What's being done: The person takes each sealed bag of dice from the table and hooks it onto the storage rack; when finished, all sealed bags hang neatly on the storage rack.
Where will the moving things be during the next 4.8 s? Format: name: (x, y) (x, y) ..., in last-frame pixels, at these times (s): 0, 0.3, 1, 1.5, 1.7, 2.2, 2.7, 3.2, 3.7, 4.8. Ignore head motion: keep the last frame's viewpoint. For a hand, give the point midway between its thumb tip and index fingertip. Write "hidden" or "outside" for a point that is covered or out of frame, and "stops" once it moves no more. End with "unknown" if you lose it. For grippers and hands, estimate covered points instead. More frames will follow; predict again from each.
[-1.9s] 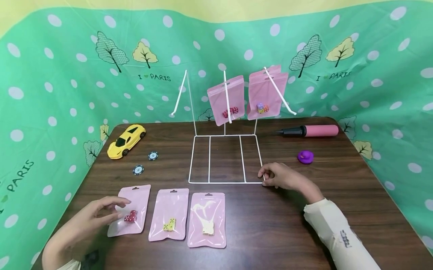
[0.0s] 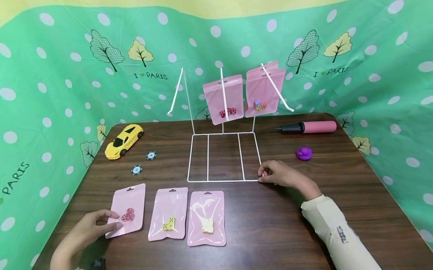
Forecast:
pink bag with red dice: (127, 210) (124, 211) (140, 186) (156, 155) (161, 148) (167, 138) (174, 136) (178, 119) (181, 106) (183, 98)
left hand: (124, 222) (119, 221) (132, 197) (147, 172) (151, 166) (157, 154) (167, 150) (173, 130) (177, 116) (171, 164)

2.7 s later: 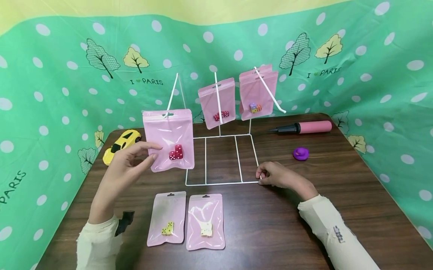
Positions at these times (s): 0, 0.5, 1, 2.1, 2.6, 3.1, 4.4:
pink bag with red dice: (169, 140) (175, 123) (178, 110) (178, 99) stops
pink bag with yellow dice: (167, 218) (167, 218) (167, 218) (167, 218) (167, 218) (167, 218) (159, 215)
left hand: (163, 154) (169, 134) (173, 120) (167, 167) (176, 211) (171, 213) (158, 212)

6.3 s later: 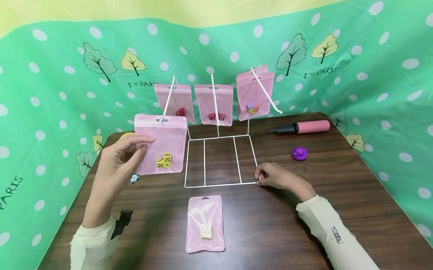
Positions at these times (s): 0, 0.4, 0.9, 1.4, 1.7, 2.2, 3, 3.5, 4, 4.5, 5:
pink bag with yellow dice: (161, 144) (167, 140) (171, 129) (174, 117) (176, 114) stops
left hand: (154, 145) (160, 145) (165, 132) (167, 119) (172, 118) (173, 132) (183, 227) (186, 237) (198, 219) (209, 220) (203, 224)

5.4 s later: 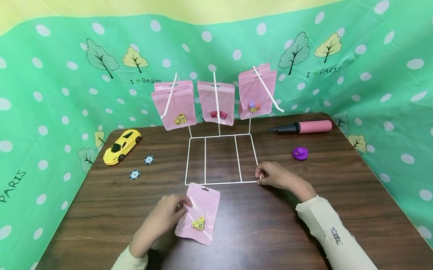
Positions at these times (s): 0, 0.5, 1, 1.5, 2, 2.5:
pink bag with yellow dice: (199, 213) (200, 195) (207, 185) (213, 167) (215, 151) hidden
left hand: (195, 210) (195, 196) (197, 187) (203, 169) (202, 153) unknown

